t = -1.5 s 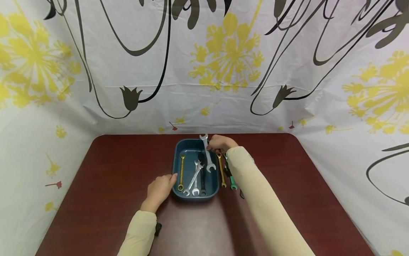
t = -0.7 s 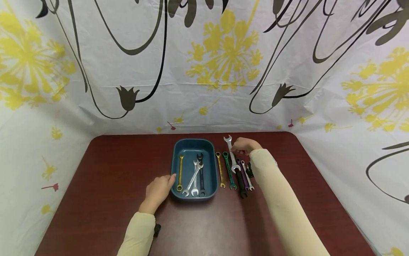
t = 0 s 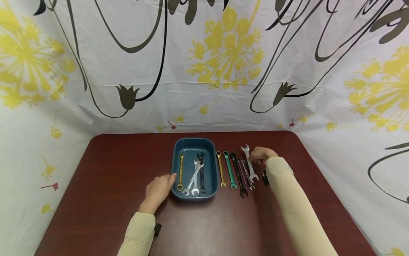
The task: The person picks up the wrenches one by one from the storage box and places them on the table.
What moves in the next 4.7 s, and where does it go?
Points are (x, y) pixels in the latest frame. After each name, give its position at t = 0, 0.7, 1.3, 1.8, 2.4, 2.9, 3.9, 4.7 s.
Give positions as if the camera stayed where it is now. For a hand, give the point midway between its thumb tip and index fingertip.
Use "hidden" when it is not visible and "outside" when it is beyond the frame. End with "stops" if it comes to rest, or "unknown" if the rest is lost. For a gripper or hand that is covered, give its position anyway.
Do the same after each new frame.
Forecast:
large silver open-end wrench: (249, 163) (252, 170) stops
right hand: (255, 159) (258, 166) (258, 167) (259, 169) (258, 170) (258, 170) (242, 153) (212, 148)

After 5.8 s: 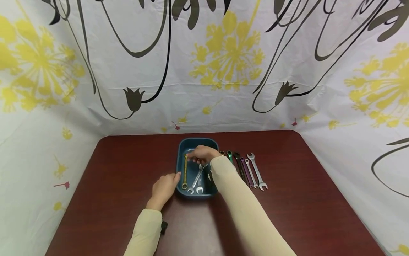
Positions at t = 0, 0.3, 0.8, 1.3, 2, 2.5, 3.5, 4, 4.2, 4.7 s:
gold combination wrench: (185, 171) (185, 171) (185, 171) (185, 171) (185, 171) (185, 171) (187, 171) (188, 167) (191, 163) (198, 157)
right hand: (191, 158) (191, 162) (192, 166) (190, 168) (189, 169) (189, 169) (191, 169) (192, 167) (194, 163) (202, 157)

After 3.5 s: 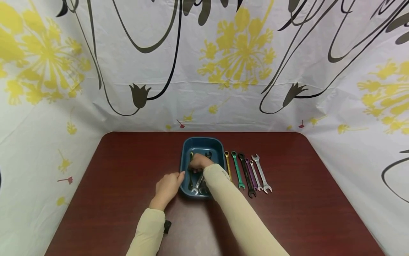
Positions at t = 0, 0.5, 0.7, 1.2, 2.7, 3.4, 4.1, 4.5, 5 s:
gold combination wrench: (191, 171) (192, 167) (195, 163) (203, 157) (245, 155) (262, 162) (270, 171) stops
right hand: (195, 169) (197, 167) (198, 162) (207, 157) (249, 154) (268, 161) (276, 168) (275, 170) (274, 172)

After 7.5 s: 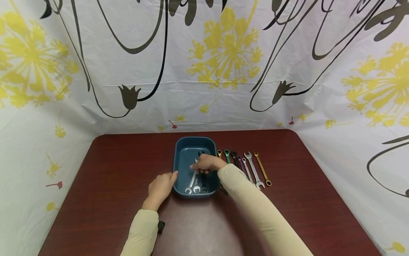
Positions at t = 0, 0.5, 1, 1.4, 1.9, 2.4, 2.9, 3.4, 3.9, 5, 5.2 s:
silver open-end wrench: (197, 176) (197, 176) (197, 176) (197, 176) (195, 175) (195, 175) (194, 170) (198, 161) (210, 155) (258, 155) (262, 157)
right hand: (198, 171) (199, 174) (199, 174) (199, 174) (199, 171) (200, 170) (198, 167) (203, 157) (216, 151) (262, 153) (267, 154)

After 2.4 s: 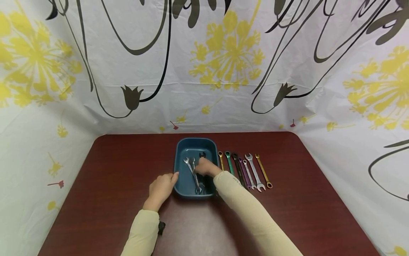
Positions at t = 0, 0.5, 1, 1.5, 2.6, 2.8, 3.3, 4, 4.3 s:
silver open-end wrench: (196, 176) (196, 171) (199, 162) (211, 156) (259, 157) (263, 159) (271, 164) (270, 169) (270, 170)
right hand: (201, 171) (199, 168) (204, 158) (217, 152) (263, 155) (268, 156) (276, 161) unknown

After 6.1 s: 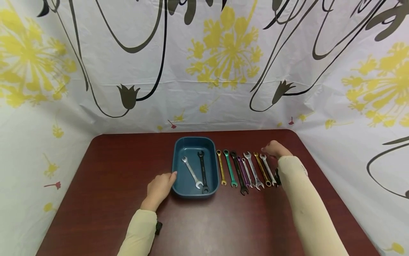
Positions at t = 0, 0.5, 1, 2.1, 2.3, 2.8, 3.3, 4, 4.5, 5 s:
right hand: (268, 152) (249, 142) (228, 145) (198, 167) (196, 169) stops

